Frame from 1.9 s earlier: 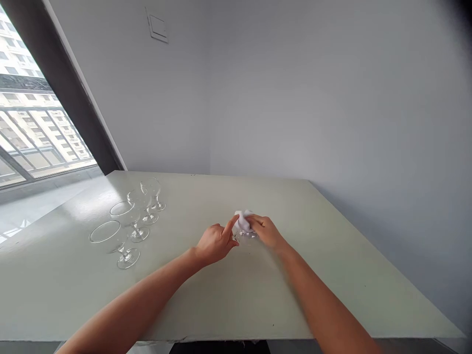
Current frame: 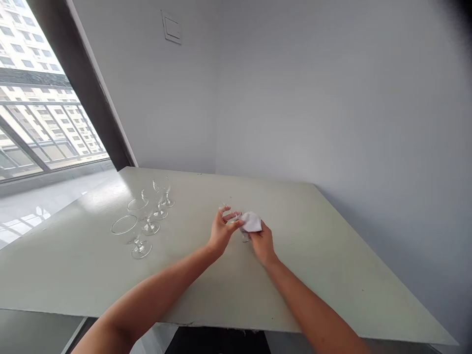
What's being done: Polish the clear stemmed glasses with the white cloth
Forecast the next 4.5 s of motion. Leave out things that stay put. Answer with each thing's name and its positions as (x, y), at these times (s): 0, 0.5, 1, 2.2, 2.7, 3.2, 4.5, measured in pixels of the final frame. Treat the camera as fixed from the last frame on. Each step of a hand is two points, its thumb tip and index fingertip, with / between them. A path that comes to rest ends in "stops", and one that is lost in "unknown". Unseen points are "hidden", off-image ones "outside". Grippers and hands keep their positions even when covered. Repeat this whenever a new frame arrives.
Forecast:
white cloth: (251, 222) (233, 242) (236, 248) (228, 256) (228, 256) (228, 256) (233, 217)
clear stemmed glass: (231, 217) (219, 224) (219, 220) (303, 192) stops
clear stemmed glass: (165, 193) (165, 193) (165, 193) (165, 193) (165, 193) (163, 196) (223, 200)
left hand: (240, 219)/(230, 208) (230, 223)/(223, 217) (226, 215)/(214, 205) (218, 218)/(216, 212) (207, 216)/(203, 208) (177, 196)/(160, 195) (224, 206)/(218, 193)
right hand: (247, 225)/(247, 218) (237, 252)/(229, 249) (235, 251)/(233, 249) (295, 199)/(295, 201) unknown

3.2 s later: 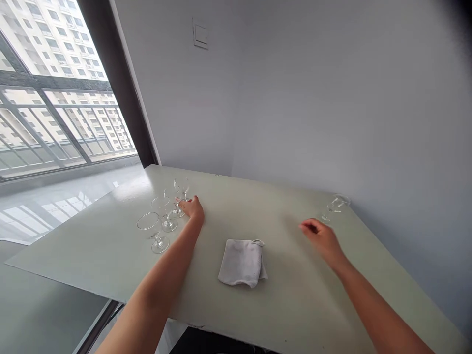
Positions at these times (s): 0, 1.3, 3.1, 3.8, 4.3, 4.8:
white cloth: (242, 263) (251, 225) (251, 227) (253, 226) (243, 220) (255, 232)
clear stemmed glass: (182, 195) (240, 205) (244, 222) (244, 223) (239, 219) (247, 232)
left hand: (195, 196)/(179, 194) (241, 211)/(236, 197) (252, 230)/(244, 217) (251, 233)/(243, 216) (243, 229)/(238, 206) (246, 241)/(246, 234)
right hand: (302, 227)/(302, 228) (260, 211)/(252, 206) unknown

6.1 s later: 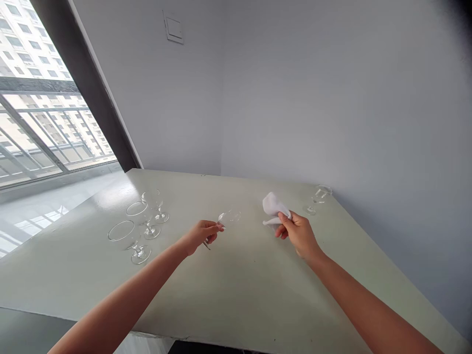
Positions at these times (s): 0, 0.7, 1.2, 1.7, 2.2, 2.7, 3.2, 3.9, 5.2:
white cloth: (274, 207) (245, 249) (243, 220) (241, 232) (239, 244) (243, 259) (239, 265) (234, 273) (231, 275)
clear stemmed glass: (224, 221) (232, 229) (239, 213) (246, 204) (230, 215) (235, 216) (239, 209) (304, 204) (303, 195)
left hand: (223, 227)/(216, 239) (226, 233)/(223, 243) (237, 226)/(236, 226) (231, 211)/(233, 203) (241, 211)/(230, 201) (235, 207)/(243, 208) (247, 216)/(225, 194) (246, 231)/(245, 213) (190, 244)/(183, 235)
right hand: (280, 212)/(274, 216) (236, 226)/(234, 225) (257, 204)/(249, 212) unknown

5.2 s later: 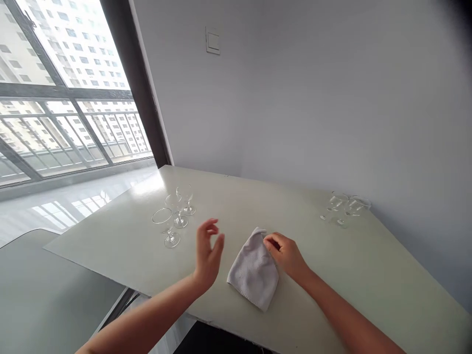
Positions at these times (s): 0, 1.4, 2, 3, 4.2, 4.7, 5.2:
white cloth: (254, 270) (296, 239) (268, 250) (271, 255) (273, 256) (277, 258) (261, 259)
clear stemmed glass: (165, 225) (248, 207) (255, 224) (263, 239) (265, 237) (266, 237) (257, 242)
left hand: (220, 234)/(214, 226) (250, 220)/(242, 202) (261, 231)/(257, 212) (265, 239)/(260, 246) (263, 242)/(259, 240) (261, 240)/(260, 241) (256, 254)/(260, 237)
right hand: (268, 240)/(266, 245) (308, 224)/(299, 225) (270, 239)/(270, 222) (276, 248)/(269, 242) (279, 246)/(272, 245) (282, 244)/(276, 245) (272, 264)/(263, 259)

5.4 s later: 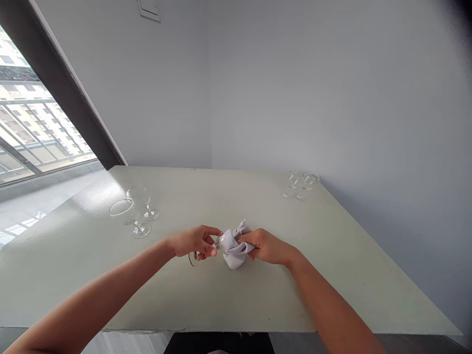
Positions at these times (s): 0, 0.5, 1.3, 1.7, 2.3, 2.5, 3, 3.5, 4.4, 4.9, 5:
white cloth: (235, 247) (229, 223) (245, 215) (249, 227) (256, 212) (237, 221) (241, 234) (235, 250) stops
clear stemmed glass: (220, 243) (223, 229) (248, 206) (252, 204) (224, 197) (227, 206) (223, 201) (230, 200) (278, 183) stops
left hand: (220, 253)/(225, 246) (214, 233)/(214, 235) (236, 217)/(237, 200) (249, 222)/(245, 204) (232, 201)/(229, 198) (233, 203)/(233, 210) (235, 200)/(226, 194) (240, 207)/(230, 198) (213, 235)/(214, 222) (218, 233)/(220, 224) (223, 234)/(224, 223)
right hand: (251, 251)/(235, 254) (230, 247)/(221, 231) (253, 214)/(250, 215) (252, 215)/(246, 218) (252, 217)/(251, 221) (240, 235)/(235, 231) (251, 215)/(235, 222) (241, 216)/(238, 211) (272, 190)/(272, 188) (263, 213)/(261, 220) (248, 230)/(251, 239)

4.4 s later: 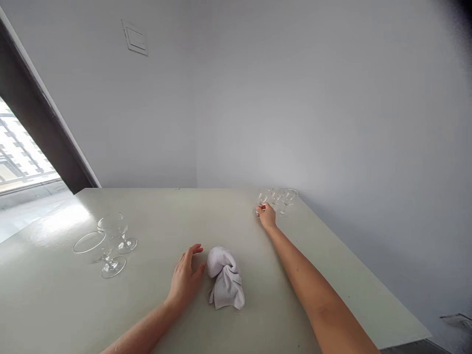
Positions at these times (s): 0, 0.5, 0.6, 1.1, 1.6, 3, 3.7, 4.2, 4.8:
white cloth: (225, 278) (225, 278) (225, 278) (221, 295) hidden (213, 263) (223, 268) (228, 274) (225, 279)
clear stemmed glass: (99, 252) (99, 252) (99, 252) (99, 252) (96, 256) (209, 250) (214, 253) (219, 258) (218, 260)
left hand: (200, 264)/(201, 249) (205, 262)/(208, 250) (211, 262)/(212, 249) (198, 250)/(198, 238) (113, 261)/(95, 259) (214, 257)/(210, 236) (215, 263)/(215, 247) (213, 267)/(218, 253) (210, 264)/(215, 251)
right hand: (258, 208)/(258, 206) (251, 234)/(250, 241) (237, 254)/(241, 264) (221, 260)/(219, 253) unknown

